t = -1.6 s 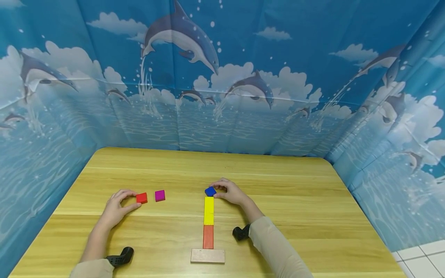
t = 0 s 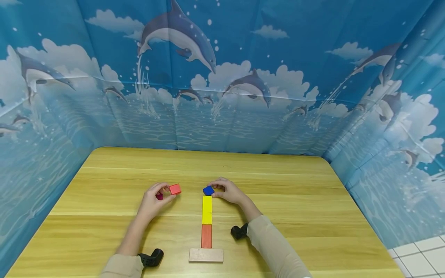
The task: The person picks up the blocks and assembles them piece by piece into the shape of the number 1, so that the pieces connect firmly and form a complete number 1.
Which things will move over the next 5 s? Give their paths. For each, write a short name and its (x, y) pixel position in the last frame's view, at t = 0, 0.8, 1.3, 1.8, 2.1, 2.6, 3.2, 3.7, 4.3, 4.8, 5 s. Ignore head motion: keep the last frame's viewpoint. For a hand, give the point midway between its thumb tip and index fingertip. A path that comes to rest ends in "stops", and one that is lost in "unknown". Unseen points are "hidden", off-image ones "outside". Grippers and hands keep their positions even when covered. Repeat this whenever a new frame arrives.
red square block: (175, 189) (194, 192) (198, 193) stops
left hand: (180, 192) (200, 194) (204, 196) (205, 196) (206, 196) (206, 196) (206, 197) (203, 194) (184, 190) (166, 193) (163, 195)

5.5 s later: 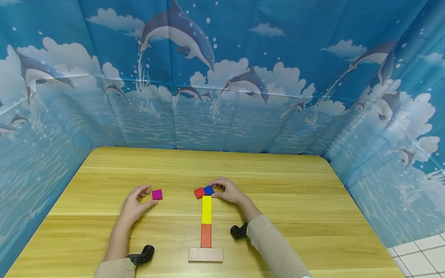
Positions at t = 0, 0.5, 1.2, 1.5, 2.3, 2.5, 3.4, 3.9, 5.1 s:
magenta square block: (157, 195) (157, 195) (157, 193) (157, 193) (179, 193) (185, 194) (190, 195) stops
left hand: (162, 193) (162, 195) (162, 194) (163, 194) (186, 196) (191, 197) (197, 198) stops

